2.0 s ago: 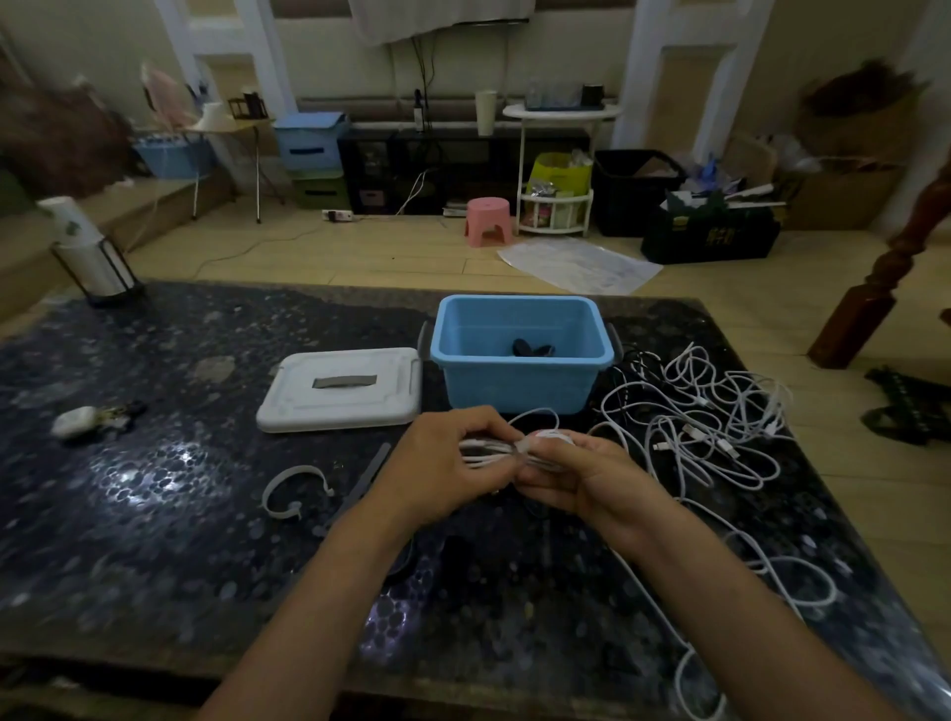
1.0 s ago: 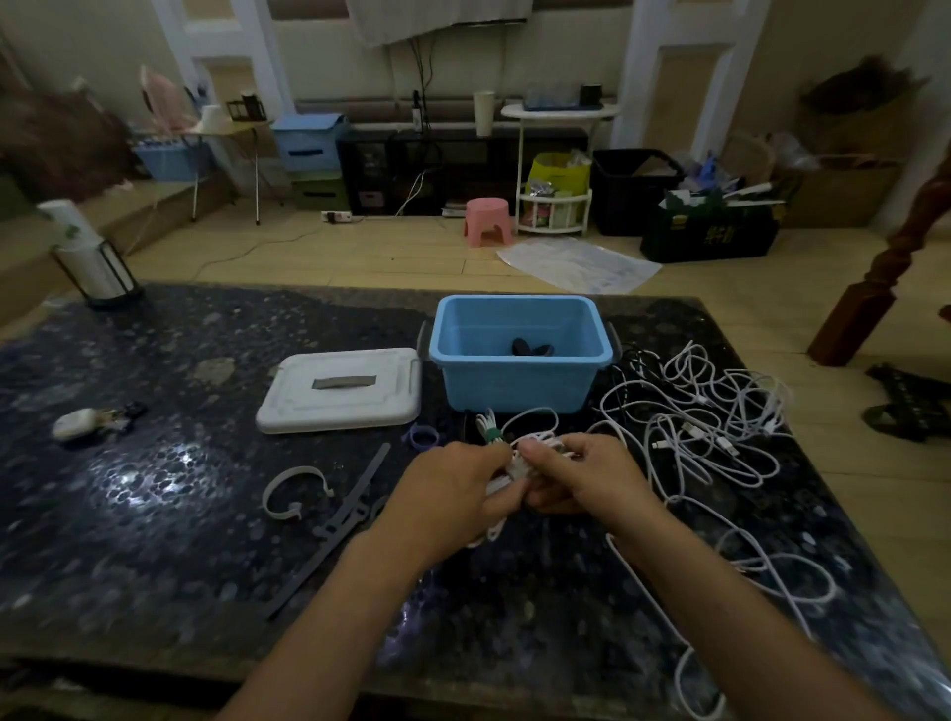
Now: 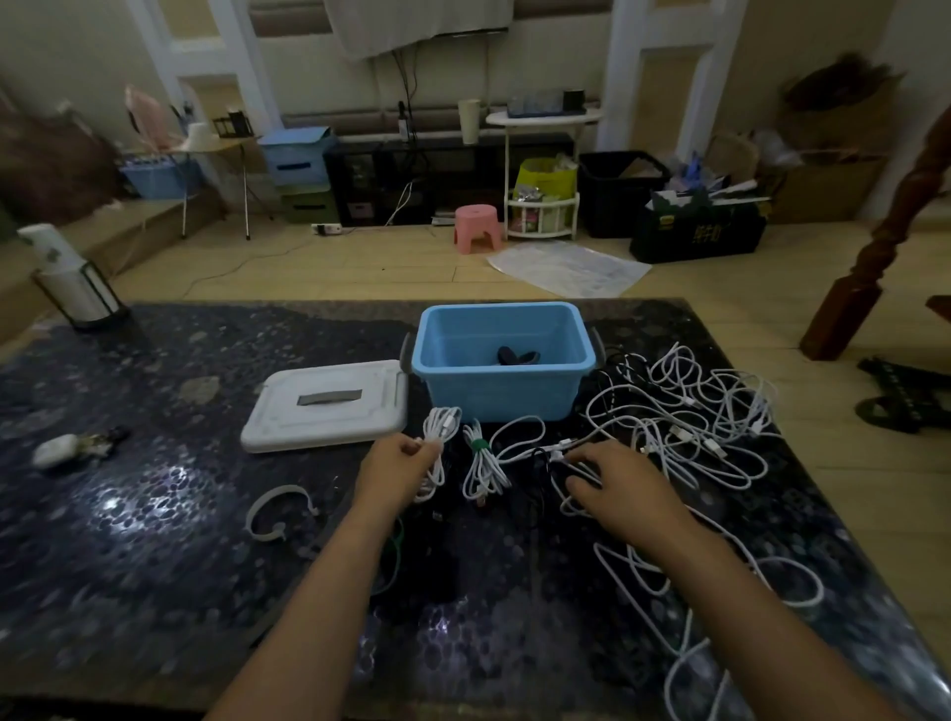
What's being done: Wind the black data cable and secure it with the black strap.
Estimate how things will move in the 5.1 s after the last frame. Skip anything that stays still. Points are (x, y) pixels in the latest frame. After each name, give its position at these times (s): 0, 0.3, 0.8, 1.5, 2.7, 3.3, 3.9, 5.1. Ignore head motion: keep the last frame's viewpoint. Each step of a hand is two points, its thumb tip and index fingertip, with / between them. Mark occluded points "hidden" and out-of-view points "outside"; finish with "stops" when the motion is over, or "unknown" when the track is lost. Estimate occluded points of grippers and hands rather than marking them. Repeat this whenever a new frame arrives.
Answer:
coiled white data cable: (434, 450) (445, 447) (451, 462) (378, 484) stops
black data cable: (562, 465) (564, 455) (616, 462) (591, 553) (541, 425) (482, 422) (402, 426) (467, 442)
left hand: (437, 439)/(424, 469) (442, 443)/(428, 455) (450, 448)/(441, 423) (493, 486)/(499, 466) (540, 450)/(550, 456) (447, 448)/(467, 446) (417, 426)/(434, 438) (465, 444)/(471, 486)
right hand: (566, 476)/(562, 452) (595, 455)/(574, 429) (611, 467)/(615, 469) (580, 566)/(612, 549) (547, 464)/(551, 455) (572, 472)/(578, 471) (432, 493)/(420, 483) (509, 401)/(520, 428)

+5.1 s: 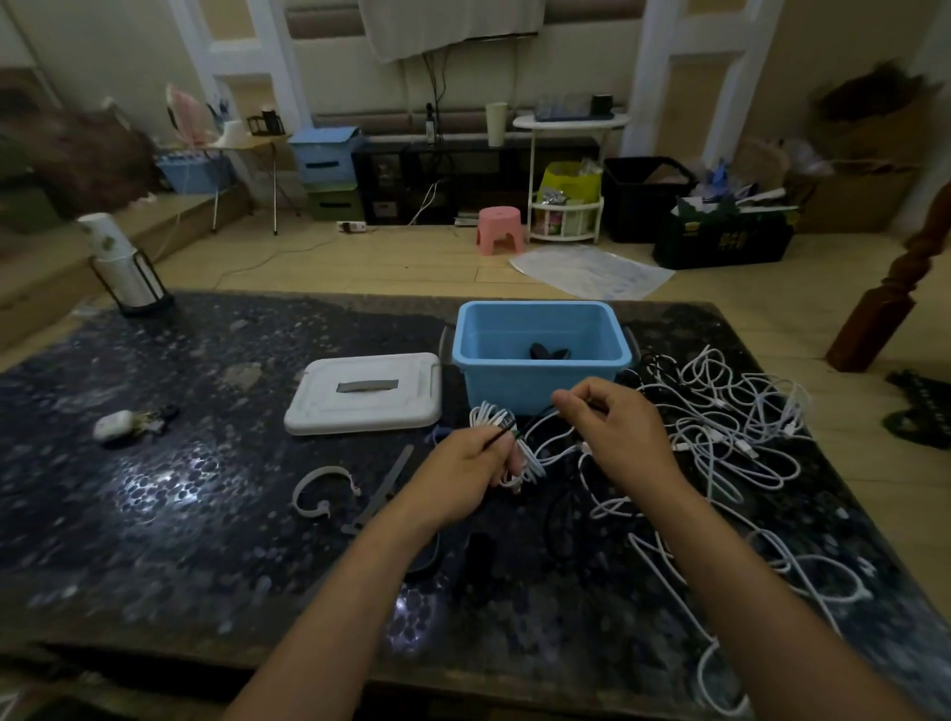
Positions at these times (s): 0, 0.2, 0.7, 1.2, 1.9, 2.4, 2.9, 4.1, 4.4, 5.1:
black data cable: (513, 428) (484, 418) (500, 424) (487, 439) (455, 423) (509, 423) (461, 403) (446, 373) (435, 377) (482, 403)
left hand: (510, 431)/(517, 470) (490, 419)/(487, 452) (486, 371)/(495, 447) (433, 364)/(470, 422) (457, 380)/(459, 430) (518, 414)/(531, 462) (475, 385)/(481, 427) (448, 359)/(477, 393) (440, 367)/(460, 410) (495, 393)/(492, 441)
right hand: (553, 391)/(564, 417) (566, 404)/(580, 434) (515, 422)/(513, 444) (503, 445)/(513, 473) (535, 454)/(538, 473) (540, 419)/(544, 432) (558, 416)/(563, 436) (471, 463)/(500, 497) (535, 434)/(548, 453) (553, 403)/(562, 421)

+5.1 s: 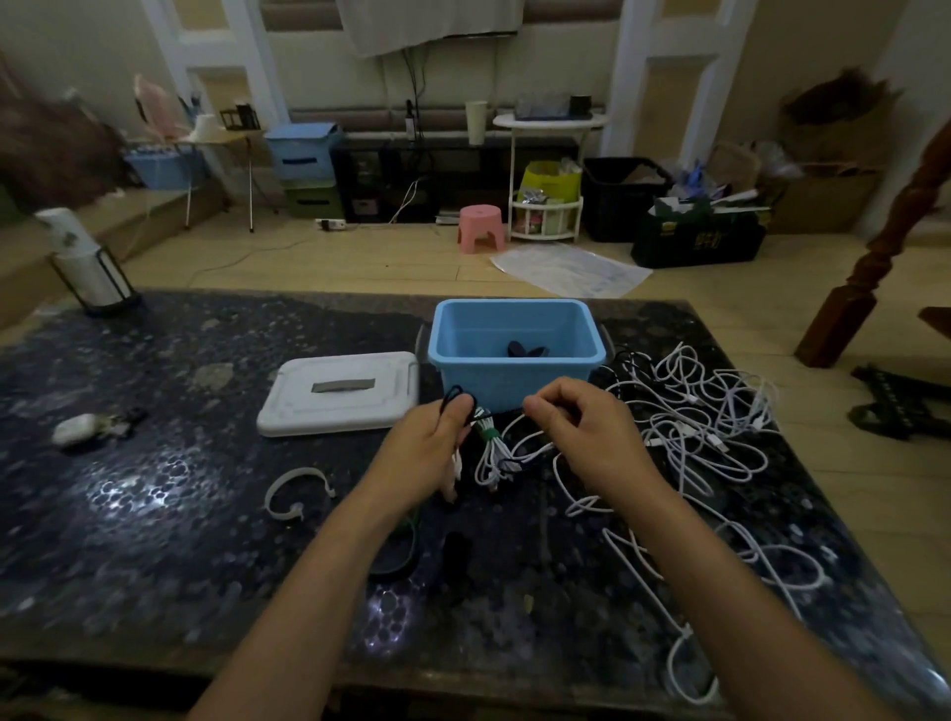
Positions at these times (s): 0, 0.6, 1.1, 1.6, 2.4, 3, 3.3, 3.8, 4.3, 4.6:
black data cable: (455, 401) (446, 393) (428, 371) (432, 387) (442, 402) (473, 420) (425, 373) (450, 402) (475, 420) (449, 396)
left hand: (467, 391)/(464, 439) (475, 372)/(481, 429) (433, 355)/(455, 397) (440, 375)/(448, 422) (445, 392)/(439, 431) (469, 382)/(485, 422) (424, 361)/(450, 396) (454, 388)/(467, 433) (476, 409)/(485, 461) (449, 381)/(456, 426)
right hand: (526, 400)/(534, 418) (469, 434)/(464, 436) (446, 466)/(456, 486) (522, 421)/(541, 445) (545, 406)/(554, 432) (465, 443)/(475, 465) (465, 463)/(477, 499) (526, 433)/(540, 458) (533, 392)/(533, 422) (540, 403)/(539, 426)

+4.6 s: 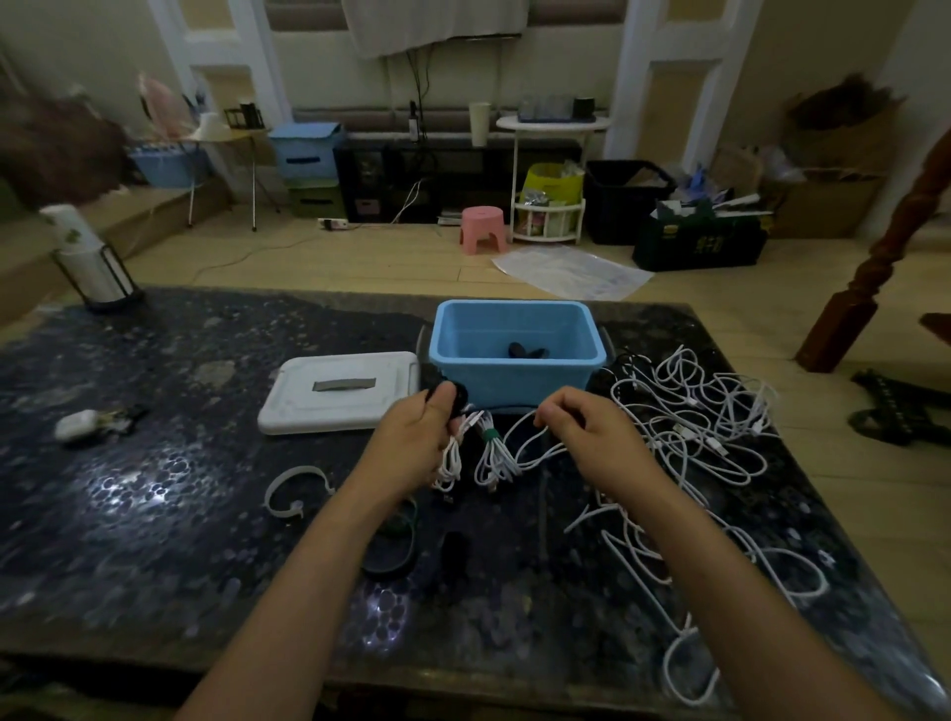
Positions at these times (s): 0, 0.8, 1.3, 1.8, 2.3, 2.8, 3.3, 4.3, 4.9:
black data cable: (450, 395) (475, 404) (433, 380) (478, 414) (503, 423) (494, 444) (413, 473) (268, 447) (270, 455)
dark gray cable strap: (365, 475) (365, 475) (365, 475) (365, 475) (365, 475) (365, 475) (365, 475) (365, 475) (327, 517)
left hand: (450, 381)/(457, 425) (458, 372)/(493, 419) (413, 354)/(460, 388) (469, 380)/(489, 431) (508, 399)/(504, 453) (495, 457)/(510, 441) (420, 476)/(421, 490) (272, 453)/(262, 485) (274, 459)/(272, 490)
right hand: (541, 404)/(539, 427) (468, 437)/(469, 460) (437, 468)/(458, 508) (497, 446)/(512, 438) (513, 424)/(514, 415) (458, 422)/(477, 443) (407, 430)/(411, 451) (370, 479)/(362, 474) (344, 494)/(340, 490)

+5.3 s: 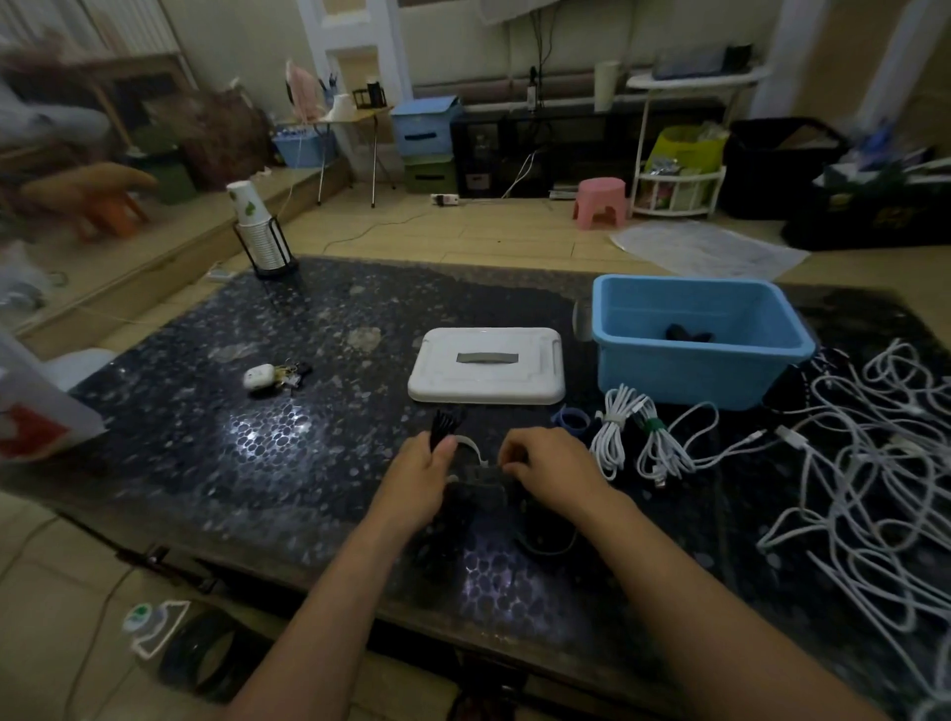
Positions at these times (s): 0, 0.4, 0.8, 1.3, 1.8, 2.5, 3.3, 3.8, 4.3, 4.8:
black data cable: (444, 427) (460, 451) (465, 447) (542, 396) (680, 382) (706, 372) (730, 409) (739, 473) (738, 463) (737, 452)
dark gray cable strap: (490, 477) (499, 469) (550, 390) (651, 422) (751, 393) (744, 408) (719, 420) (757, 459) (739, 440) (739, 421)
dark gray cable strap: (462, 483) (476, 476) (494, 468) (497, 474) (501, 482) stops
left hand: (447, 432)/(451, 457) (461, 456)/(460, 468) (466, 446)/(463, 470) (546, 407)/(544, 431) (699, 397)/(706, 409) (723, 381)/(725, 396) (740, 424)/(751, 420) (780, 466)/(768, 487) (762, 447)/(752, 447) (753, 431)/(725, 441)
right hand: (507, 466)/(501, 462) (514, 461)/(511, 459) (552, 402)/(554, 404) (646, 381)/(662, 359) (791, 384)/(794, 363) (737, 425)/(730, 417) (786, 390)/(722, 453) (745, 432)/(711, 439) (731, 426)/(717, 407) (728, 427)/(727, 408)

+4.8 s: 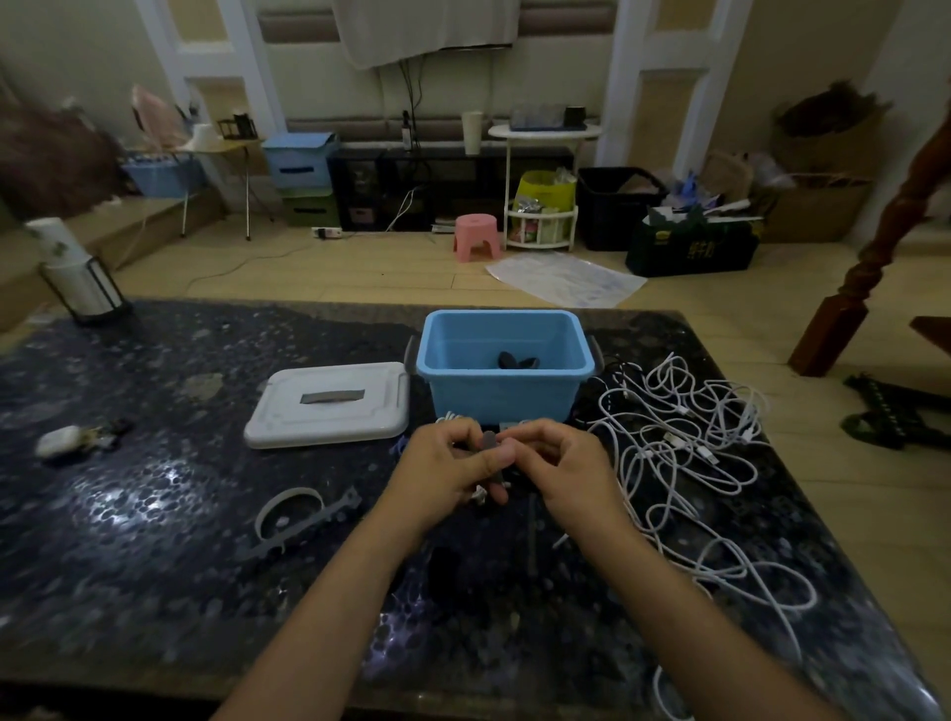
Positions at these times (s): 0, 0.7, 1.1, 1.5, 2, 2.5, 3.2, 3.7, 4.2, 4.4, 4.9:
black data cable: (501, 468) (513, 474) (511, 480) (511, 487) (524, 491) (527, 500) (547, 510) (552, 522) (538, 493) stops
dark gray cable strap: (490, 442) (508, 443) (504, 449) (502, 459) (508, 460) (519, 466) (529, 471) stops
left hand: (512, 448)/(493, 459) (516, 462)/(505, 485) (511, 460)/(503, 485) (511, 472)/(506, 483) (518, 468)/(500, 459) (530, 482)/(523, 481) (541, 510)/(530, 509) (547, 520)/(542, 519) (527, 460)/(511, 478) (529, 470)/(522, 467) (545, 487)/(526, 488)
right hand: (503, 446)/(500, 429) (515, 446)/(508, 432) (515, 453)/(496, 439) (509, 455)/(503, 457) (513, 453)/(514, 458) (516, 463)/(521, 475) (523, 442)/(520, 455) (525, 447)/(533, 449) (529, 425)/(533, 428) (527, 425)/(533, 426) (518, 427)/(527, 423)

